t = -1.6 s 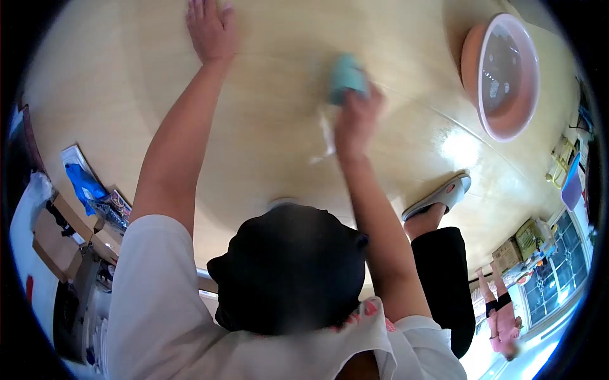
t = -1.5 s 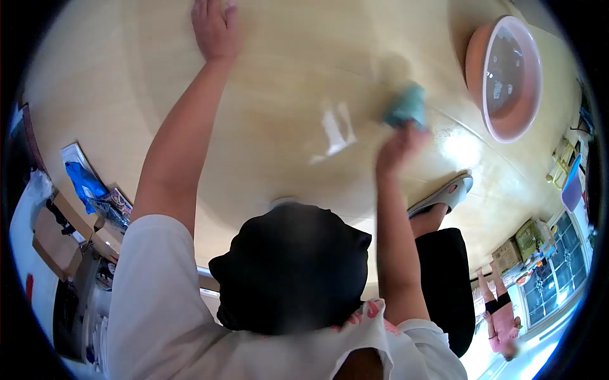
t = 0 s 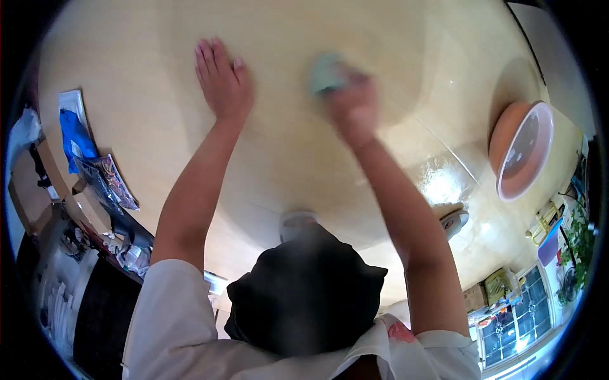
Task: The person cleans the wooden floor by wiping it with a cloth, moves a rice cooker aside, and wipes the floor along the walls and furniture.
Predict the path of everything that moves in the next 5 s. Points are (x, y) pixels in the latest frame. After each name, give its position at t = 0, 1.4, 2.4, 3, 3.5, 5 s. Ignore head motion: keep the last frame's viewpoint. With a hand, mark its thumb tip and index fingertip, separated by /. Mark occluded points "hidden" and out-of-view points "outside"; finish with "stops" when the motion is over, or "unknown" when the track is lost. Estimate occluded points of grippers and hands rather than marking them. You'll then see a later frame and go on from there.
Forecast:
teal cleaning cloth: (327, 74) (460, 51) (518, 141) (417, 158) (437, 246) (397, 227)
left hand: (239, 59)/(217, 39) (235, 63)/(216, 41) (230, 61)/(219, 42) (230, 60)/(220, 42) (227, 55)/(216, 39) (277, 139)/(241, 120)
right hand: (349, 95)/(347, 95) (454, 62)/(450, 64) (545, 170)/(512, 106) (412, 170)/(419, 164) (436, 251)/(438, 250) (391, 234)/(400, 229)

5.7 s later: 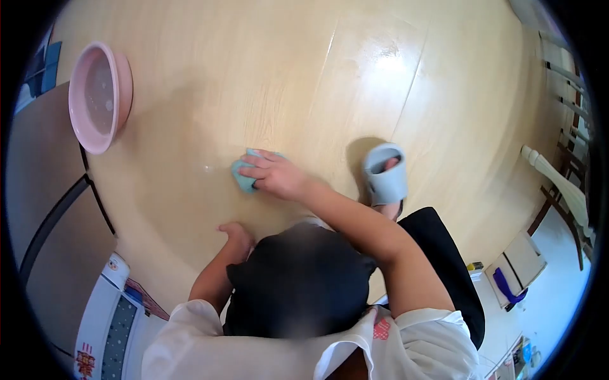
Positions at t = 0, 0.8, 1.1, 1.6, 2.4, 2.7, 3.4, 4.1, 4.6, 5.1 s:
teal cleaning cloth: (247, 172) (444, 121) (264, 176) (441, 171) (313, 193) (475, 187) (435, 136) (361, 151) (256, 223) (452, 210)
left hand: (222, 220)/(231, 233) (218, 221)/(246, 220) (220, 219)/(242, 228) (212, 219)/(229, 235) (262, 235)/(229, 239) (261, 233)/(228, 240) (266, 244)/(233, 241) (270, 260)/(239, 249) (246, 272)/(228, 261) (238, 262)/(223, 253)
right hand: (264, 181)/(251, 173) (439, 126)/(439, 117) (281, 181)/(274, 174) (429, 181)/(430, 177) (324, 198)/(321, 193) (471, 192)/(472, 187) (434, 151)/(432, 146) (370, 169)/(370, 163) (272, 221)/(267, 219) (450, 211)/(451, 207)

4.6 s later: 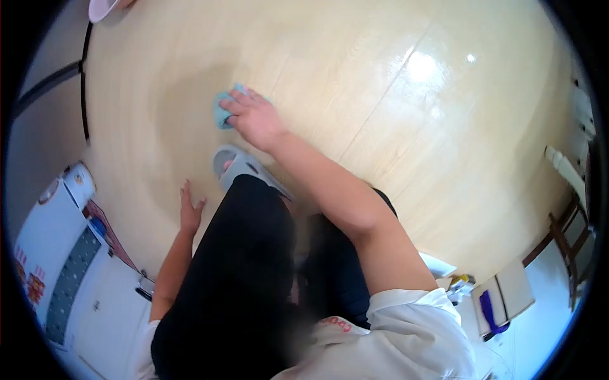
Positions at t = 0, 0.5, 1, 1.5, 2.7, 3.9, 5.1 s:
teal cleaning cloth: (227, 107) (473, 183) (245, 117) (380, 49) (232, 115) (148, 177) (214, 18)
left hand: (204, 201)/(186, 180) (201, 190)/(186, 174) (207, 192)/(191, 179) (210, 223)/(189, 215) (220, 226)/(196, 223) (218, 231)/(193, 224) (151, 211)/(148, 217)
right hand: (248, 111)/(242, 105) (472, 182)/(472, 179) (262, 133)/(258, 125) (367, 63)/(371, 67) (227, 121)/(232, 115) (156, 177)/(153, 175) (206, 24)/(218, 12)

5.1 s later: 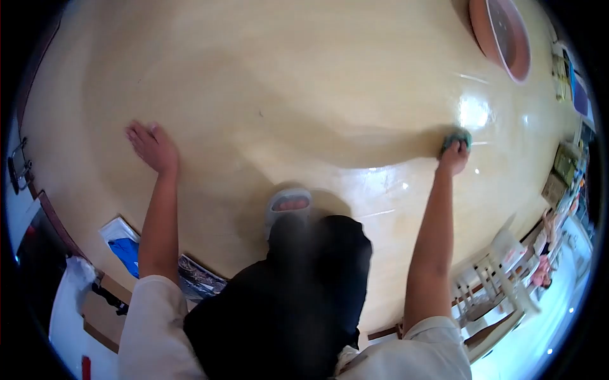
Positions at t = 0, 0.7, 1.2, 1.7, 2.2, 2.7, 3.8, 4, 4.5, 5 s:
teal cleaning cloth: (457, 142) (458, 63) (445, 16) outside (129, 11) outside outside (102, 6) outside outside
left hand: (155, 124)/(133, 122) outside outside outside outside (100, 79)/(96, 64) (75, 35)/(68, 35) stops
right hand: (455, 138)/(458, 138) (451, 58)/(452, 62) (436, 16)/(437, 18) outside (143, 8)/(141, 7) outside outside (104, 8)/(103, 10) outside outside

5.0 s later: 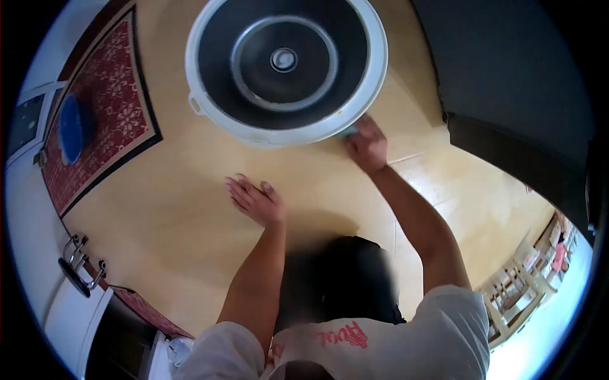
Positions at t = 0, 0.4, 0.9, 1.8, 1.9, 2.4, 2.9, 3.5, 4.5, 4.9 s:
teal cleaning cloth: (349, 132) (415, 127) (396, 178) (406, 180) (402, 178) (419, 204) (424, 214) (416, 95) (262, 70) outside
white rice cooker: (286, 65) (286, 65) (299, 38) (279, 51) (281, 53) (196, 64) (92, 122) (92, 128) stops
left hand: (266, 182)/(239, 176) (199, 164)/(168, 161) unknown
right hand: (351, 138)/(350, 135) (417, 132)/(416, 130) (404, 185)/(399, 179) (413, 185)/(410, 181) (409, 184)/(404, 179) (427, 214)/(423, 207) (432, 226)/(431, 210) (419, 106)/(418, 95) (271, 84)/(260, 63) outside

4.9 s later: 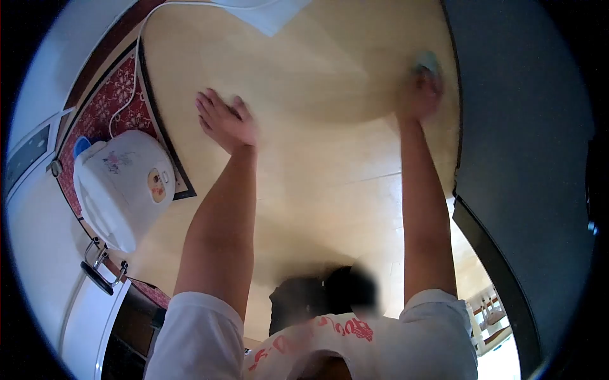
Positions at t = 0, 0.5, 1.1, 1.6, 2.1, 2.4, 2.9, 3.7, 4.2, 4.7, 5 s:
teal cleaning cloth: (426, 66) (442, 50) (431, 27) (382, 61) (419, 35) (421, 38) (419, 36) (422, 34) (420, 33) outside outside
white square sheet: (266, 12) (266, 12) (266, 12) (266, 12) (266, 12) (266, 12) (123, 67) (108, 102) stops
left hand: (237, 97)/(208, 91) (236, 97)/(206, 88) (234, 97)/(205, 90) (235, 96)/(204, 89) (235, 96)/(207, 88) outside (107, 79)/(112, 68) (163, 45)/(147, 43) (175, 52)/(151, 57) stops
right hand: (417, 76)/(422, 71) (436, 53)/(445, 51) (426, 32)/(434, 29) (386, 78)/(386, 68) (415, 46)/(419, 41) (413, 50)/(417, 46) (413, 46)/(417, 42) (413, 40)/(419, 43) (411, 39)/(423, 36) outside outside

